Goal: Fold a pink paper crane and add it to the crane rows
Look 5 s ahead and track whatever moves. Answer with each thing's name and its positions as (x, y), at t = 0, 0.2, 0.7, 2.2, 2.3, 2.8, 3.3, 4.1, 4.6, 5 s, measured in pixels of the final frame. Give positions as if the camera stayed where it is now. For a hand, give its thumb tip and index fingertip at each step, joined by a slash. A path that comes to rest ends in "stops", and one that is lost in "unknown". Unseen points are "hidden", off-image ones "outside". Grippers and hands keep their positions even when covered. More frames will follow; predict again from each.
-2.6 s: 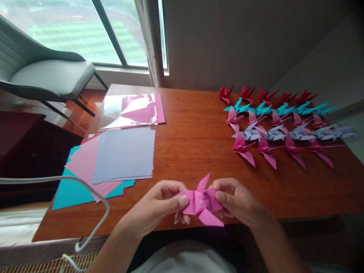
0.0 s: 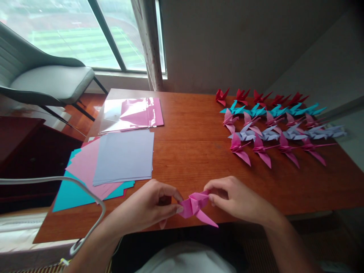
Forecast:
pink paper crane: (195, 205) (195, 198) (194, 194) (197, 192) (197, 192) (198, 192) (198, 190) (199, 187) (201, 191) (199, 193)
left hand: (183, 208)/(181, 218) (181, 198)/(181, 206) (186, 199)/(180, 204) (189, 191)/(183, 202) (189, 191)/(181, 202) (191, 189)/(181, 202) (189, 192)/(183, 204) (186, 189)/(175, 203) (186, 186)/(175, 201) (190, 190)/(188, 202)
right hand: (211, 198)/(203, 201) (208, 198)/(208, 202) (205, 189)/(210, 200) (204, 188)/(212, 198) (205, 188)/(214, 200) (207, 188)/(213, 199) (209, 190)/(213, 198) (211, 186)/(221, 200) (214, 182)/(222, 199) (208, 188)/(211, 198)

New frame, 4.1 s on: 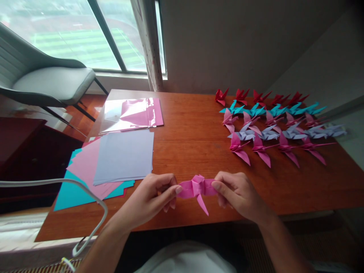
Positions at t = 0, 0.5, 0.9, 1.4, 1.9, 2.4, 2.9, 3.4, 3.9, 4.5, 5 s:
pink paper crane: (198, 187) (200, 190) (198, 192) (200, 200) (204, 198) (204, 190) (196, 166) (190, 169) (196, 173) (201, 182) (201, 186)
left hand: (185, 188)/(174, 202) (185, 185)/(175, 200) (189, 189)/(187, 201) (190, 199)/(189, 207) (191, 200)/(190, 207) (188, 193)/(186, 204) (170, 169)/(174, 160) (182, 169)/(184, 169) (188, 171)/(191, 172) (196, 176)/(197, 177) (197, 174)/(199, 179)
right hand: (210, 185)/(220, 199) (212, 181)/(221, 198) (207, 187)/(210, 197) (210, 194)/(210, 204) (223, 188)/(220, 201) (224, 183)/(217, 193) (211, 176)/(209, 176) (203, 186)/(196, 188) (216, 171)/(213, 166) (215, 170)/(214, 172) (215, 167)/(213, 162)

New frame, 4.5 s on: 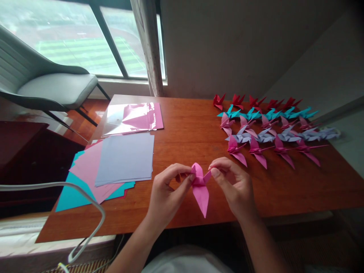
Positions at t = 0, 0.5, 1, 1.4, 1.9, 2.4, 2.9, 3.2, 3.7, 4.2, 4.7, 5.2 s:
pink paper crane: (199, 182) (200, 185) (198, 181) (201, 174) (202, 175) (203, 176) (203, 178) (203, 180) (203, 185) (206, 193) (209, 203) (204, 198)
left hand: (195, 176)/(196, 177) (196, 174)/(197, 179) (194, 176)/(198, 177) (198, 174)/(201, 175) (198, 176)/(203, 176) (200, 178)/(205, 176) (200, 178)/(204, 177) (199, 178)/(203, 176) (201, 179)/(204, 179) (204, 185)/(205, 186) (210, 192)/(208, 195) (207, 189)/(202, 191)
right hand: (213, 170)/(211, 172) (213, 167)/(210, 163) (202, 170)/(201, 173) (207, 169)/(204, 171) (210, 174)/(205, 174) (211, 176)/(205, 175) (210, 173)/(206, 173) (209, 175)/(205, 176) (207, 179)/(204, 180) (208, 184)/(205, 185) (209, 190)/(209, 194) (202, 184)/(199, 188)

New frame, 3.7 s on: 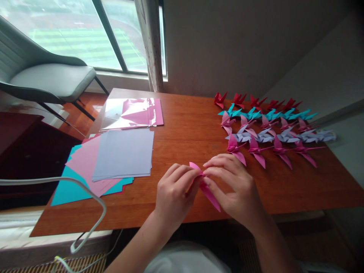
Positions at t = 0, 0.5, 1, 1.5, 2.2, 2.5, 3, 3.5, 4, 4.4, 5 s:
pink paper crane: (203, 183) (206, 191) (208, 200) (204, 196) (202, 184) (203, 180) (203, 185) (203, 189) stops
left hand: (201, 177)/(203, 176) (204, 182)/(205, 183) (209, 190)/(208, 192) (206, 187)/(201, 188) (198, 175)/(197, 176) (202, 176)/(198, 177) (193, 176)/(197, 178) (196, 175)/(194, 176) (199, 175)/(197, 182) (198, 176)/(193, 185) (198, 177)/(194, 185)
right hand: (207, 177)/(204, 178) (208, 182)/(205, 183) (209, 187)/(208, 192) (202, 182)/(199, 185) (200, 177)/(202, 175) (199, 177)/(200, 171) (202, 178)/(200, 179) (199, 176)/(199, 178) (199, 176)/(200, 180) stops

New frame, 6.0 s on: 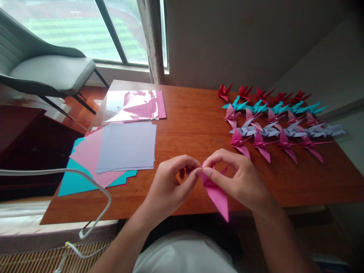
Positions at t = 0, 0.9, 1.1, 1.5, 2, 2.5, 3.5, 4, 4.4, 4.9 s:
pink paper crane: (210, 184) (212, 179) (210, 178) (207, 181) (206, 178) (210, 176) (210, 178) (212, 177) (211, 178) (213, 181)
left hand: (202, 169)/(201, 178) (201, 170)/(202, 176) (201, 171)/(204, 175) (201, 169)/(203, 174) (200, 167)/(203, 172) (200, 168)/(201, 172) (205, 175)/(202, 180) (201, 170)/(198, 171) (203, 173)/(205, 176) (205, 176)/(207, 179)
right hand: (204, 170)/(206, 173) (212, 165)/(208, 162) (209, 168)/(210, 172) (207, 170)/(207, 175) (208, 169)/(207, 173) (210, 167)/(212, 175) (209, 172)/(211, 179) (213, 169)/(215, 177) stops

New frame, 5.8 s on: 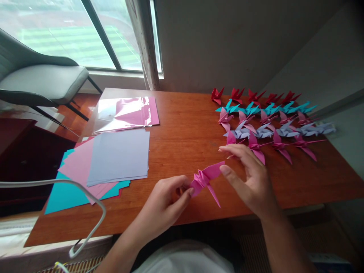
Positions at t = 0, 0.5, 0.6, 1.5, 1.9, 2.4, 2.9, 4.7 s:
pink paper crane: (203, 179) (203, 195) (208, 208) (209, 222) (203, 224) (202, 216) (203, 214) (311, 174)
left hand: (196, 189)/(195, 197) (200, 204)/(194, 212) (199, 215)/(194, 221) (175, 237)/(165, 241) (174, 235)/(165, 239) (176, 229)/(162, 232) (178, 226)/(168, 241) (209, 196)/(212, 198)
right hand: (223, 165)/(221, 154) (207, 191)/(210, 198) (220, 203)/(221, 211) (242, 212)/(229, 227) (241, 217)/(230, 229) (242, 213)/(226, 218) (238, 214)/(227, 215) (354, 170)/(361, 165)

